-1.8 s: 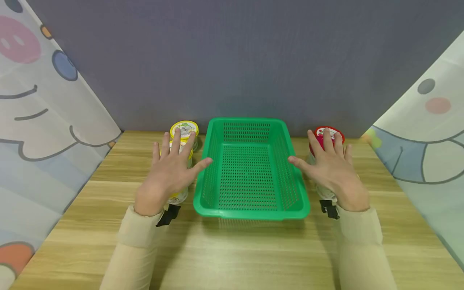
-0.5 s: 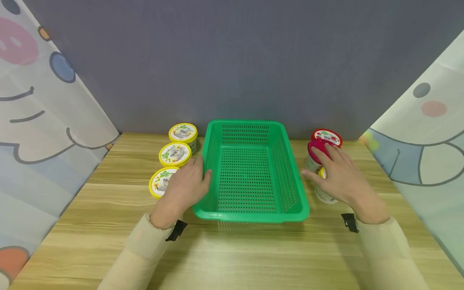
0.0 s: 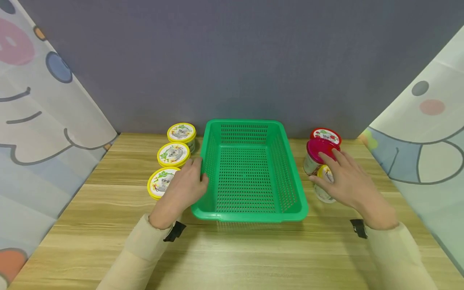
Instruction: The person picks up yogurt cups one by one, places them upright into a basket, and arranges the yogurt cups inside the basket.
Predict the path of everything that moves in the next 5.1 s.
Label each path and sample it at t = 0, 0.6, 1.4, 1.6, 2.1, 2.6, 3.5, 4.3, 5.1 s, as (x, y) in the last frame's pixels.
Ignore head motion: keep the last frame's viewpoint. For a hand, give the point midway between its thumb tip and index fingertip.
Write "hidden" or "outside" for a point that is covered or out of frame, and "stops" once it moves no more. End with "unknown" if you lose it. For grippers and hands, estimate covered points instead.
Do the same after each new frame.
left hand: (200, 170) (200, 172) (200, 170) (200, 170) (200, 171) (201, 168) (207, 193) (225, 228) (222, 229)
right hand: (319, 167) (330, 174) (332, 179) (333, 179) (332, 178) (333, 177) (334, 177) (334, 177) (330, 180)

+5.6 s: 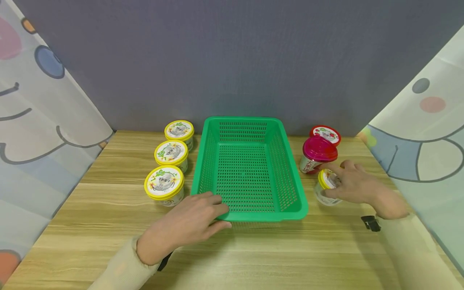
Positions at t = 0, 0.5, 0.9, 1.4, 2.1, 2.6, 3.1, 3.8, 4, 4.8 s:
yogurt cup with round yellow lid: (330, 186) (330, 185) (329, 177) (324, 164) (299, 157) (280, 167) (273, 178) (271, 189) (271, 188) (268, 192)
right hand: (326, 184) (328, 181) (328, 173) (324, 161) (294, 154) (275, 168) (265, 184) (262, 197) (260, 198) (257, 202)

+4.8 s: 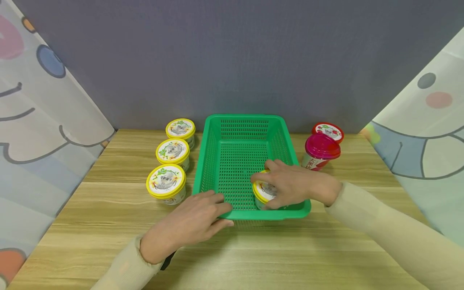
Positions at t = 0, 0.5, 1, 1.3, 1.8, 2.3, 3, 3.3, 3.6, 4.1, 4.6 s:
right hand: (258, 200) (255, 202) (255, 193) (258, 183) unknown

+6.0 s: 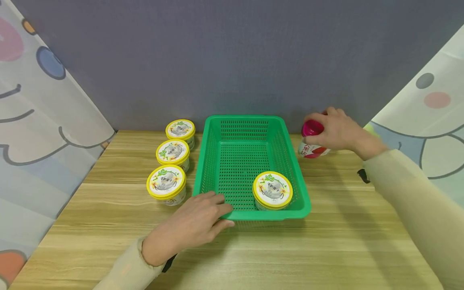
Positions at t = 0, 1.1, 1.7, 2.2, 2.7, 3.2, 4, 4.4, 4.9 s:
yogurt cup with triangular magenta lid: (316, 139) (299, 130) (282, 134) (275, 142) (271, 150) (270, 156) (269, 159) stops
right hand: (308, 131) (290, 120) (275, 126) (268, 137) (263, 147) (259, 153) (256, 158) stops

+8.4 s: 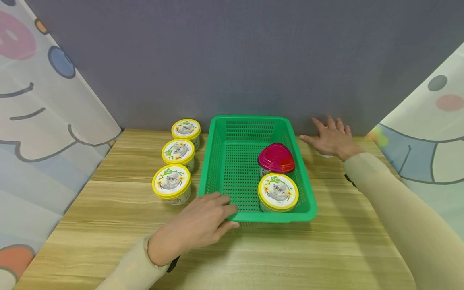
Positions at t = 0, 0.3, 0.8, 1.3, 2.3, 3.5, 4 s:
yogurt cup with round red lid: (330, 143) (330, 143) (330, 143) (330, 142) (328, 146) (318, 131) (311, 124)
right hand: (310, 125) (316, 125) (323, 125) (326, 130) (324, 134) (314, 119) (309, 110)

